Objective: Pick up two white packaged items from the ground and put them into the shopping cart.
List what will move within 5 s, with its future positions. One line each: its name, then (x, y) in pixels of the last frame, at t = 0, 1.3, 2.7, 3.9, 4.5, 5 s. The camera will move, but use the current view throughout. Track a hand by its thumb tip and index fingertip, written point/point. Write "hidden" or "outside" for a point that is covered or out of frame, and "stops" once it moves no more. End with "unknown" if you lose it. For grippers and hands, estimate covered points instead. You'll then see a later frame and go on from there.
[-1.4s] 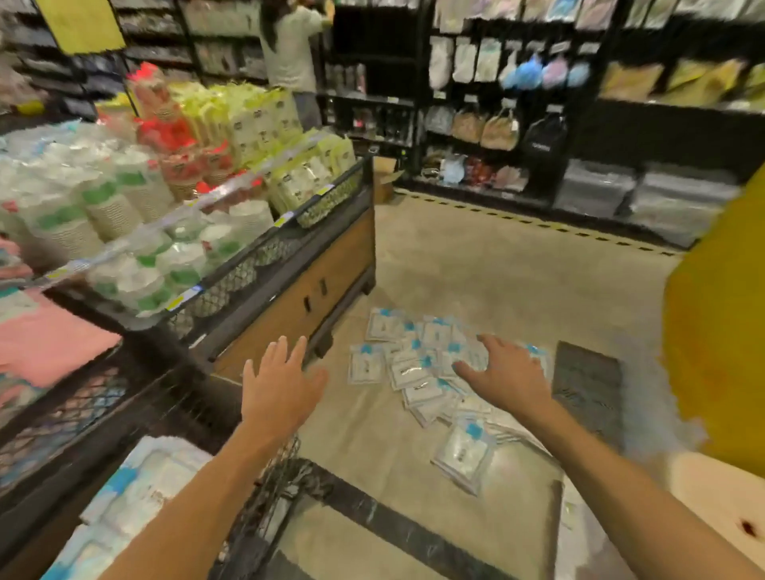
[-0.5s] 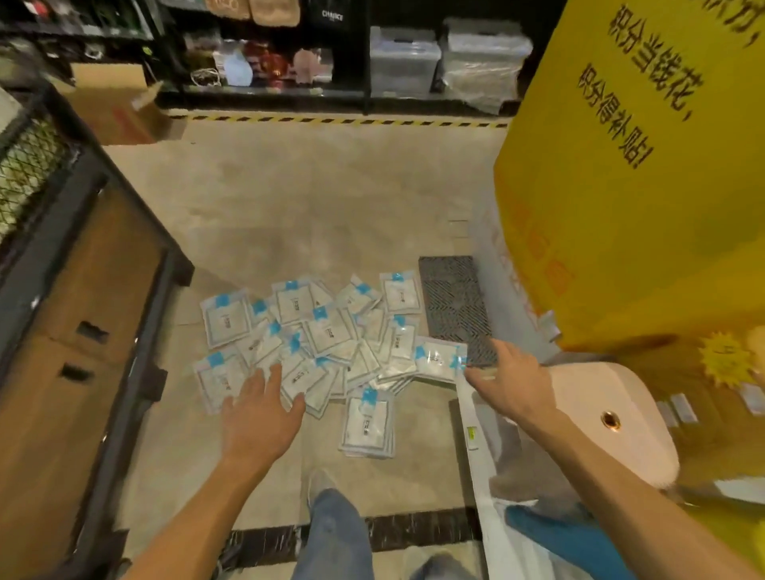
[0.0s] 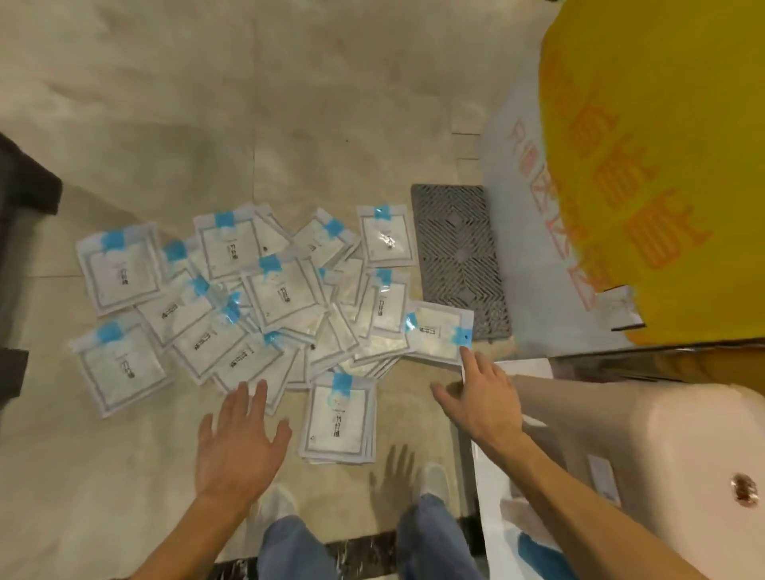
white packet with blue tab: (438, 331) (417, 366) hidden hidden hidden hidden
left hand: (283, 413)/(256, 373) (326, 431)/(320, 417) unknown
right hand: (432, 380)/(463, 348) (419, 383)/(427, 373) unknown

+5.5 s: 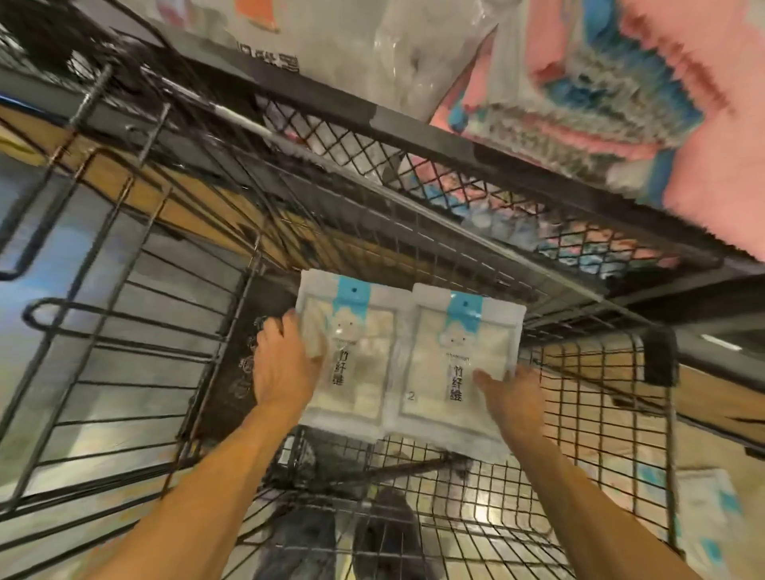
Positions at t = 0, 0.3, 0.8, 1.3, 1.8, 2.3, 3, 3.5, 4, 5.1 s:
white packet with blue tab: (349, 356) (345, 374) (345, 374) (345, 374) (345, 374) (345, 374) hidden hidden hidden hidden
white packet with blue tab: (457, 368) (471, 378) (471, 378) (471, 378) (471, 378) (471, 378) hidden hidden hidden hidden
left hand: (326, 354)/(294, 317) (324, 357)/(302, 310) (317, 323)/(276, 240) (388, 363)/(326, 63) unknown
right hand: (476, 372)/(503, 372) (472, 371)/(529, 358) (517, 340)/(569, 281) outside unknown

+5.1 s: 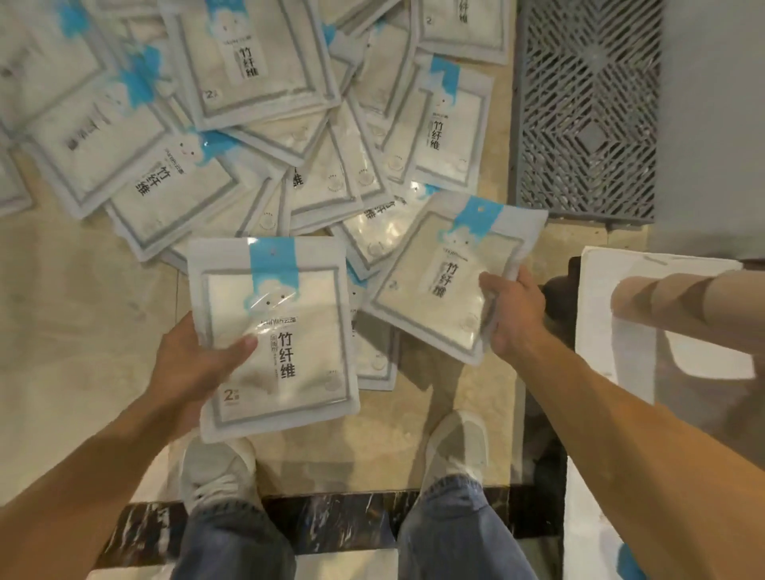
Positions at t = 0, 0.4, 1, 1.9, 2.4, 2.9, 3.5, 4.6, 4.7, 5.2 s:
white packet with blue tab: (275, 337) outside hidden hidden hidden hidden hidden hidden hidden hidden
white packet with blue tab: (452, 273) (522, 221) hidden hidden hidden hidden hidden hidden hidden hidden
right hand: (478, 284)/(485, 263) (632, 204)/(605, 159) unknown

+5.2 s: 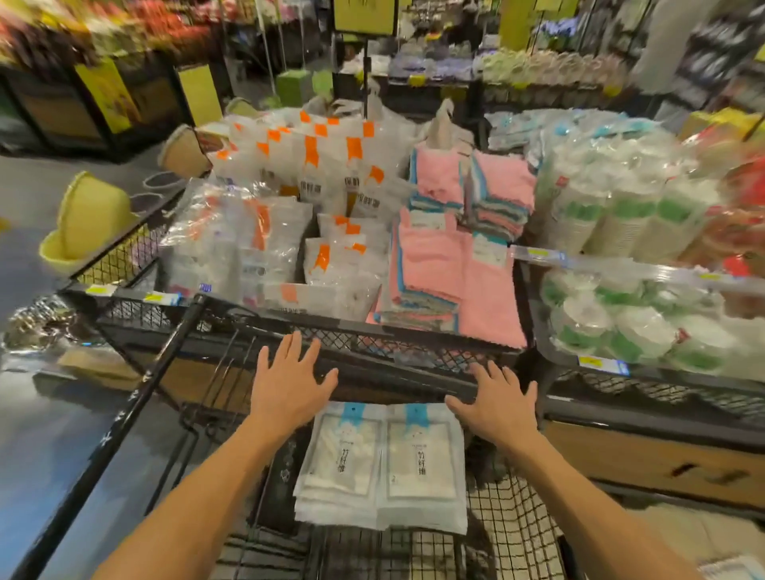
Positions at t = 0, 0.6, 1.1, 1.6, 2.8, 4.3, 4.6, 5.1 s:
left hand: (336, 364)/(315, 331) (478, 430)/(473, 372) outside outside outside outside outside outside
right hand: (446, 392)/(471, 360) outside unknown

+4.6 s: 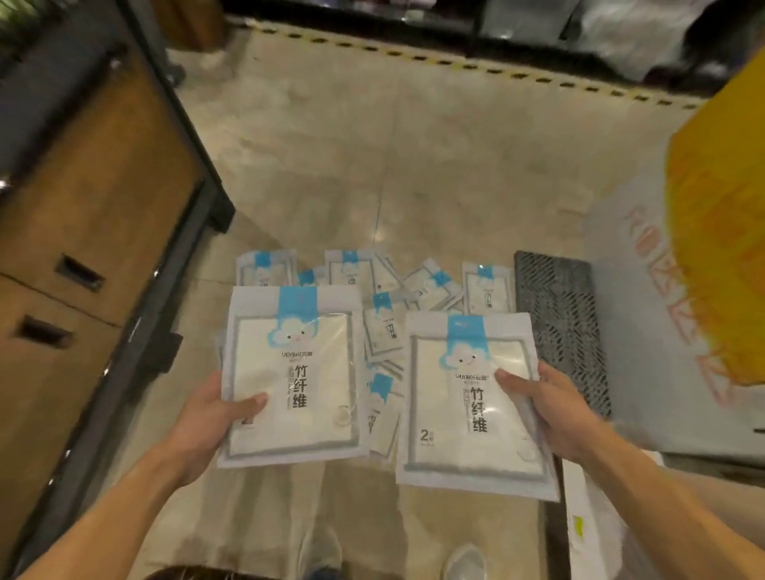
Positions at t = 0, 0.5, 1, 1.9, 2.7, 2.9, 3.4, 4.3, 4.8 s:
white packet with blue tab: (475, 403) (180, 155) hidden hidden hidden hidden outside outside outside
right hand: (490, 382)/(505, 367) outside/(257, 56) unknown

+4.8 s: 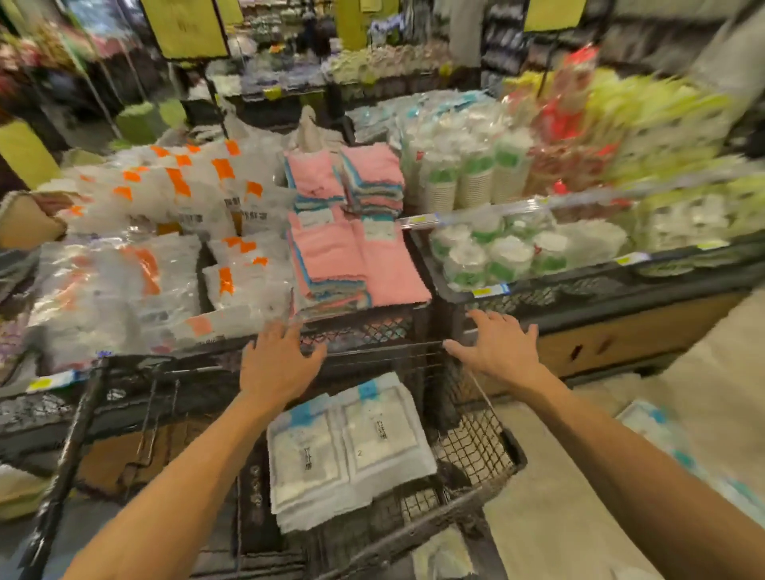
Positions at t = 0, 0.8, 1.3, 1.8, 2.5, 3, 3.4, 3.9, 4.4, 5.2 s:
white packet with blue tab: hidden outside outside outside outside outside outside outside outside (669, 396)
left hand: (325, 340)/(299, 317) (719, 453)/(681, 394) outside outside (674, 574)/(668, 547) outside/(632, 559) (668, 577)/(673, 567) (747, 522)/(751, 513) outside (611, 397)/(578, 367)
right hand: (443, 339)/(471, 311) outside outside outside outside outside outside outside outside outside

